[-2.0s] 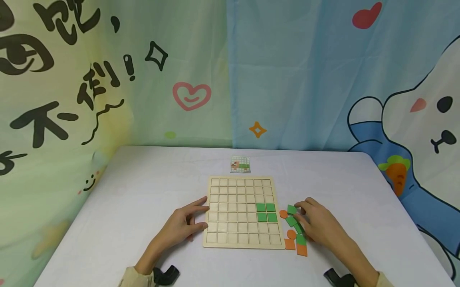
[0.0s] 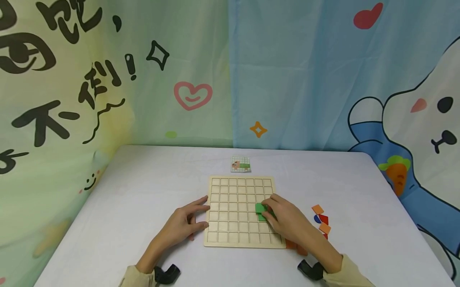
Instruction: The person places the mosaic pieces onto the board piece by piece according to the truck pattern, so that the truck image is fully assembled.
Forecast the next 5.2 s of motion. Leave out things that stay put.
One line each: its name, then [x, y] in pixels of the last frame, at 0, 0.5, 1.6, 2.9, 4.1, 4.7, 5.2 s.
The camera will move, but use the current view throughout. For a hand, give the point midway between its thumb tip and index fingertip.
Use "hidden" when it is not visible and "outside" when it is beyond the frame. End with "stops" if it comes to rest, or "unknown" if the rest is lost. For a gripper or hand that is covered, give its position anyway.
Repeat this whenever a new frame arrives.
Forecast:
right hand: [266, 208] [261, 206] [259, 205] [293, 208] [304, 227] stops

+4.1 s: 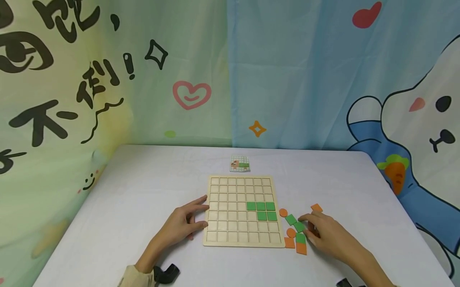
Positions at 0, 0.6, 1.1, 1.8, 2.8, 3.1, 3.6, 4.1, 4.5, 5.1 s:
green square tile: [300, 226] [300, 227] [300, 225] [294, 223] [271, 219] [266, 218] [259, 216] [256, 215] [253, 215] [252, 215]
right hand: [303, 226] [304, 226] [305, 226] [299, 223] [276, 219] [273, 217] [266, 216] [262, 215] stops

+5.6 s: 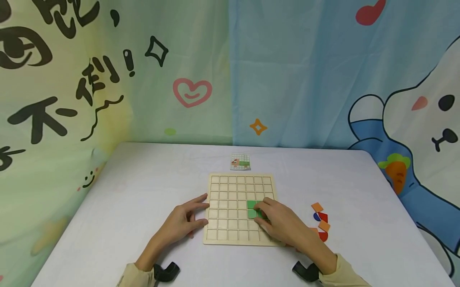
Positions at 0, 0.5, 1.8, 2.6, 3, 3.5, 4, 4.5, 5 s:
green square tile: [290, 216] [290, 216] [290, 216] [292, 216] [292, 215] [293, 213] [289, 209] [272, 205] [261, 205]
right hand: [259, 213] [263, 214] [297, 217] [298, 219] [298, 218] [299, 215] [295, 210] [280, 205] [268, 205]

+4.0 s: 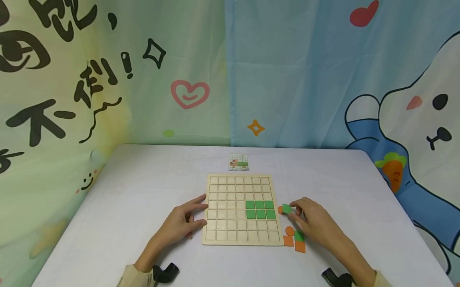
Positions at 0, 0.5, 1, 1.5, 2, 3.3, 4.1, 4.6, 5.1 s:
green square tile: [287, 209] [270, 205] [259, 205] [253, 205] [246, 204] [241, 204] stops
right hand: [293, 209] [278, 205] [266, 205] [259, 205] [254, 205] [248, 204] [249, 201] [272, 201] [295, 213]

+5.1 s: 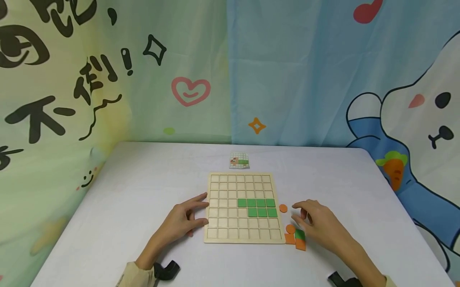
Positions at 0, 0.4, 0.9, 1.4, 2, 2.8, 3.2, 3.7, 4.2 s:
green square tile: [300, 234] [300, 234] [299, 234] [299, 233] [301, 231] [302, 231] [300, 228] [291, 223] [279, 222]
right hand: [295, 211] [302, 223] [304, 233] [304, 231] [306, 231] [306, 231] [305, 228] [297, 223] [286, 222]

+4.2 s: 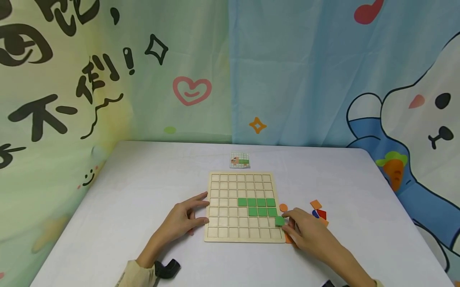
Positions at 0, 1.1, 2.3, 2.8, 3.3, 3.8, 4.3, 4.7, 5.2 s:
green square tile: [280, 221] [261, 213] [245, 211] stops
right hand: [286, 221] [266, 212] [252, 210] [250, 210] [250, 210] [252, 212] [270, 211] [290, 213] [307, 223]

